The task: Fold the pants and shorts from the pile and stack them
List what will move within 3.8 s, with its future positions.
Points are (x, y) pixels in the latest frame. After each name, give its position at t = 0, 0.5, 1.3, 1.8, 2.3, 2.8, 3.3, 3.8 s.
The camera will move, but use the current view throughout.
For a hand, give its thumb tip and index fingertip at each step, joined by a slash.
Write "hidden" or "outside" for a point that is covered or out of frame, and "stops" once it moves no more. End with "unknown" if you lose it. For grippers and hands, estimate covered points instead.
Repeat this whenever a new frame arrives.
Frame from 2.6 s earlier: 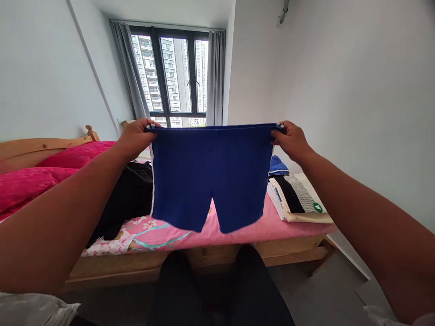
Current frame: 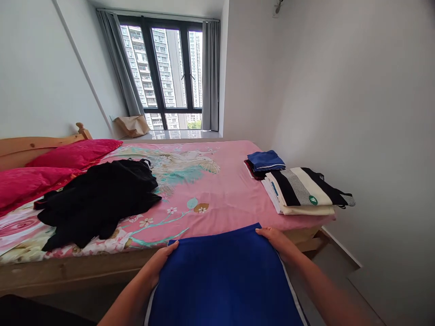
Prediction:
blue shorts with white side stripes: (221, 281) (218, 313) (221, 311) (228, 309) (225, 310) (223, 319) (203, 319) (235, 289)
left hand: (184, 239)/(185, 249) (218, 279)/(219, 281) (218, 294)/(215, 282) (216, 308)/(215, 288) (213, 314)/(210, 291) outside/(219, 292) outside/(245, 315) (199, 258)/(204, 252)

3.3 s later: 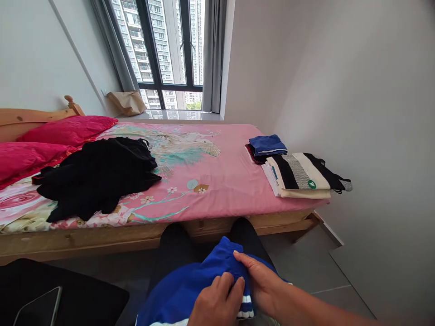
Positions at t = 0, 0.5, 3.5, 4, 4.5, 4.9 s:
blue shorts with white side stripes: (202, 283) (235, 258) (247, 210) (259, 201) (227, 205) (197, 196)
left hand: (228, 296)/(241, 280) (199, 232)/(204, 227) (190, 212)/(193, 216) (177, 215)/(189, 204) (154, 204)/(158, 206) (177, 169)/(176, 173)
right hand: (232, 251)/(225, 260) (255, 220)/(246, 204) (285, 172)/(290, 163) unknown

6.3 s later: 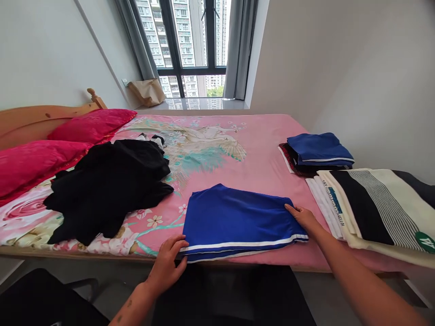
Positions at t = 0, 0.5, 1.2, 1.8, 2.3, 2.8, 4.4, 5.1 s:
blue shorts with white side stripes: (237, 221) (237, 219) (235, 218) (231, 207) (234, 223) (222, 223) stops
left hand: (184, 257)/(189, 247) (189, 262)/(189, 251) (190, 246)/(188, 247) unknown
right hand: (285, 204)/(285, 210) (291, 218)/(293, 218) (292, 219)/(293, 221) (297, 212)/(299, 212) (291, 226)/(289, 226) (293, 225)/(290, 224) (207, 221)/(208, 214) (232, 250)/(237, 229)

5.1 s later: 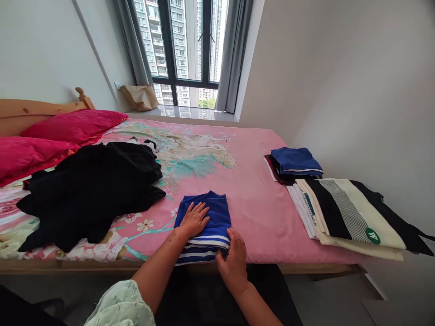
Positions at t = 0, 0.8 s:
left hand: (209, 217)/(210, 208) (224, 225)/(221, 209)
right hand: (223, 250)/(228, 230) (231, 259)/(232, 236)

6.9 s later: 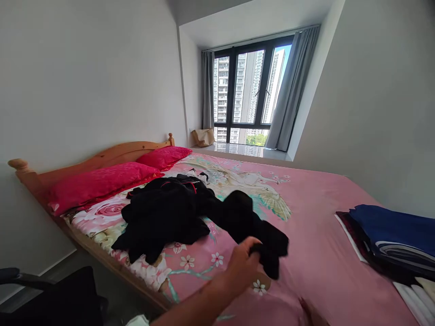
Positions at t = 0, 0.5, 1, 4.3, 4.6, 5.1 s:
black shorts: (246, 226) outside outside hidden hidden outside
left hand: (254, 240)/(260, 242) outside outside unknown

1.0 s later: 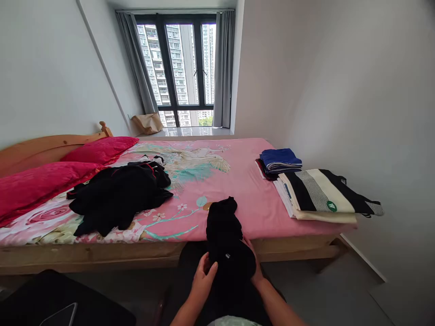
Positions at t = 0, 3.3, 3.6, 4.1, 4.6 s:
black shorts: (228, 246) (269, 301) (240, 158) (227, 225) (230, 229)
left hand: (215, 264)/(210, 255) (198, 257)/(194, 249) (170, 136)/(169, 125) (195, 257)/(206, 249) (205, 259)/(211, 247)
right hand: (237, 251)/(235, 240) (294, 272)/(273, 265) (324, 139)/(309, 118) (271, 258)/(259, 248) (266, 268)/(259, 257)

